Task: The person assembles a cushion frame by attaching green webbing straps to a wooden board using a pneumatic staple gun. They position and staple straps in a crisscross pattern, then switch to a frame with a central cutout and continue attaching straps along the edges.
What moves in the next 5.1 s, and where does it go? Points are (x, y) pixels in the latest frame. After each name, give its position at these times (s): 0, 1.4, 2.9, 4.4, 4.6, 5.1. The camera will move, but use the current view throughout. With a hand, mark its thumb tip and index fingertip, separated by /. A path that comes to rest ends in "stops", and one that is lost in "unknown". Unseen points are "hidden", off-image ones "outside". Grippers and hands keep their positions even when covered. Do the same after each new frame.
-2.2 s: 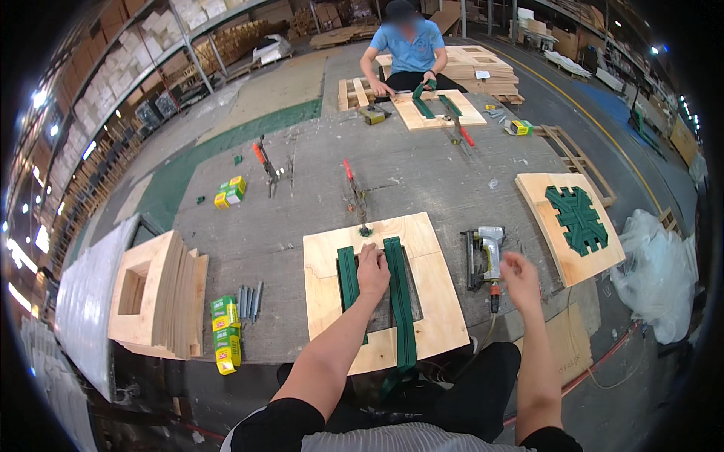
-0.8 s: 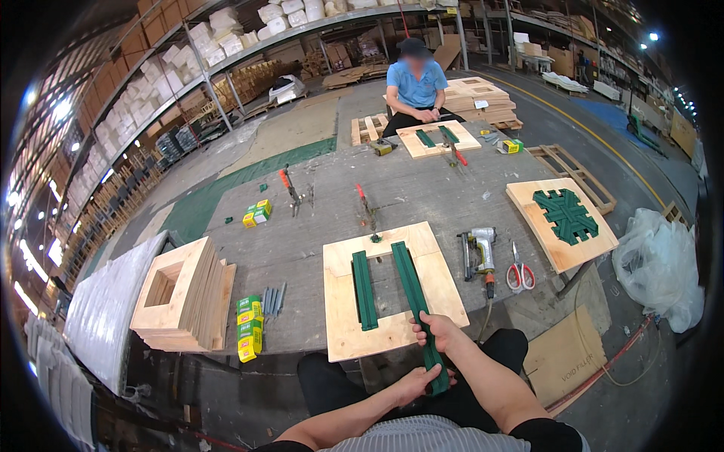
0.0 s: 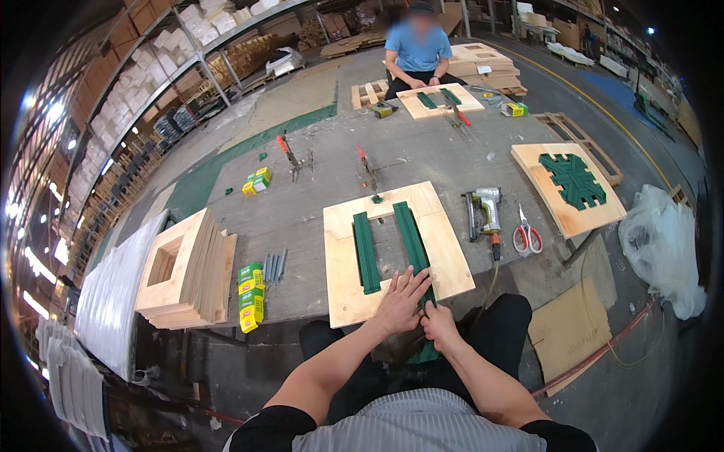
long green webbing strap: (423, 277) (422, 279) (432, 276) (438, 275) stops
pneumatic staple gun: (488, 210) (488, 210) (488, 210) (455, 288) stops
left hand: (419, 311)/(430, 277) (417, 312)/(434, 291) (443, 313)/(444, 317) (448, 311)/(446, 297) stops
right hand: (427, 300)/(421, 312) (430, 317)/(424, 330) (436, 319)/(431, 321) (435, 287)/(441, 285) (433, 289)/(439, 287) (431, 291)/(436, 291)

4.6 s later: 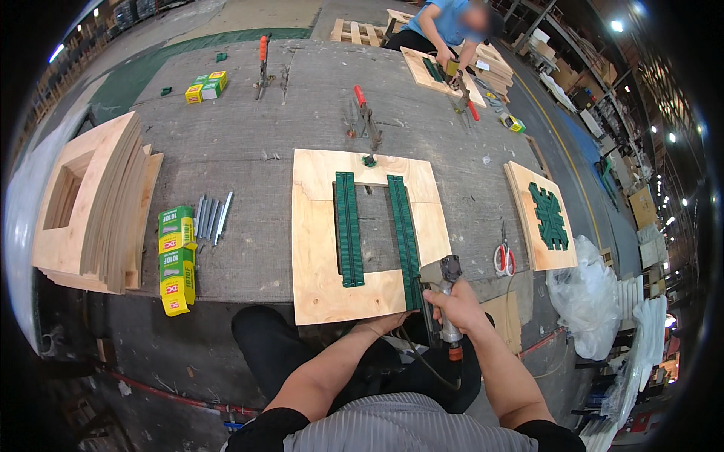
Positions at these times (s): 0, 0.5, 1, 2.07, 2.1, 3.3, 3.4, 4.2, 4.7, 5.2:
pneumatic staple gun: (443, 296) (442, 298) (432, 305) hidden hidden (457, 306) (452, 302) (443, 297) (434, 300) (492, 275)
left hand: (417, 309)/(415, 294) (417, 309)/(416, 297) (413, 310)/(409, 301) (432, 250)/(432, 253) (430, 247)/(430, 250) (411, 233)/(416, 246) (410, 235)/(415, 247) (411, 236)/(415, 248) (411, 236)/(416, 247) (421, 273)/(408, 278)
right hand: (426, 295)/(429, 291) (424, 296)/(426, 296) (415, 302)/(417, 297) (443, 275)/(442, 274) (443, 275)/(442, 274) (442, 301)/(441, 297) (436, 298)/(436, 296) (426, 294)/(429, 291) (418, 294)/(420, 290) (488, 255)/(487, 258)

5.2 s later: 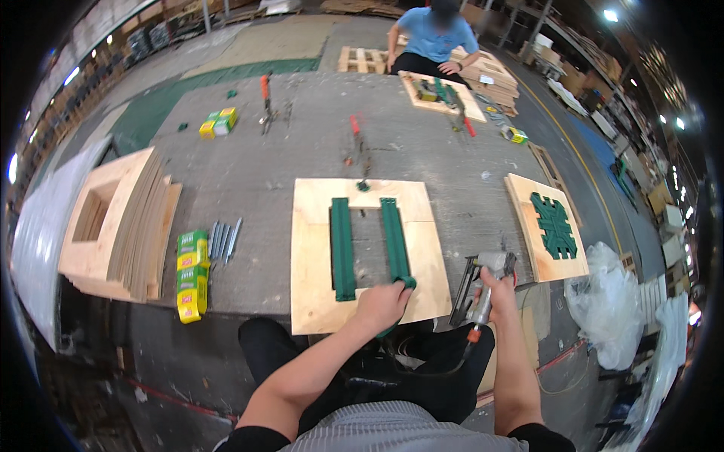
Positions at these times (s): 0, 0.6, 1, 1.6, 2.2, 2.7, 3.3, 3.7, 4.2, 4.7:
long green webbing strap: (404, 281) (399, 286) (400, 287) (376, 285) (380, 287) (378, 293) (332, 324) (348, 303) (313, 327) (346, 329)
pneumatic staple gun: (482, 287) (473, 252) stops
red and white scissors: (506, 267) (506, 267) (498, 263) (476, 289) (423, 296) (414, 294) (496, 251) (506, 258) stops
left hand: (411, 289)/(399, 293) (400, 302)/(389, 306) (402, 300)/(389, 305) (380, 255)/(388, 267) (386, 259)/(389, 272) (380, 268)/(385, 278) (325, 313)/(328, 293) (348, 293)/(354, 279) (307, 325)/(301, 320) (345, 336)/(339, 328)
right hand: (480, 268)/(481, 271) (467, 238)/(474, 245) (492, 273)/(506, 260) (472, 298)/(476, 271) (427, 307)/(426, 287) (417, 305)/(418, 287) (489, 256)/(498, 242) (360, 350)/(356, 342) (411, 317)/(405, 327) (420, 312)/(416, 322)

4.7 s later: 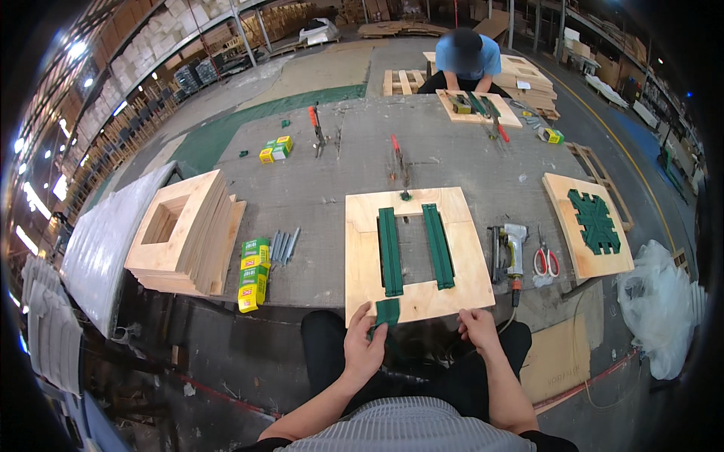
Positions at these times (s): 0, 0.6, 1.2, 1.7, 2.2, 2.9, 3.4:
long green webbing strap: (384, 320) (405, 329) (407, 333) (417, 334) (418, 326) (421, 275) (417, 273)
left hand: (382, 326)/(378, 320) (401, 319)/(402, 319) (404, 323)/(405, 319) (410, 325)/(408, 317) (412, 312)/(411, 307) (406, 348)/(409, 339) (407, 234)/(405, 216)
right hand: (458, 309)/(454, 320) (416, 317)/(419, 314) (419, 322)/(420, 315) (425, 321)/(426, 315) (424, 311)/(424, 306) (411, 212)/(413, 212) (406, 212)/(408, 211)

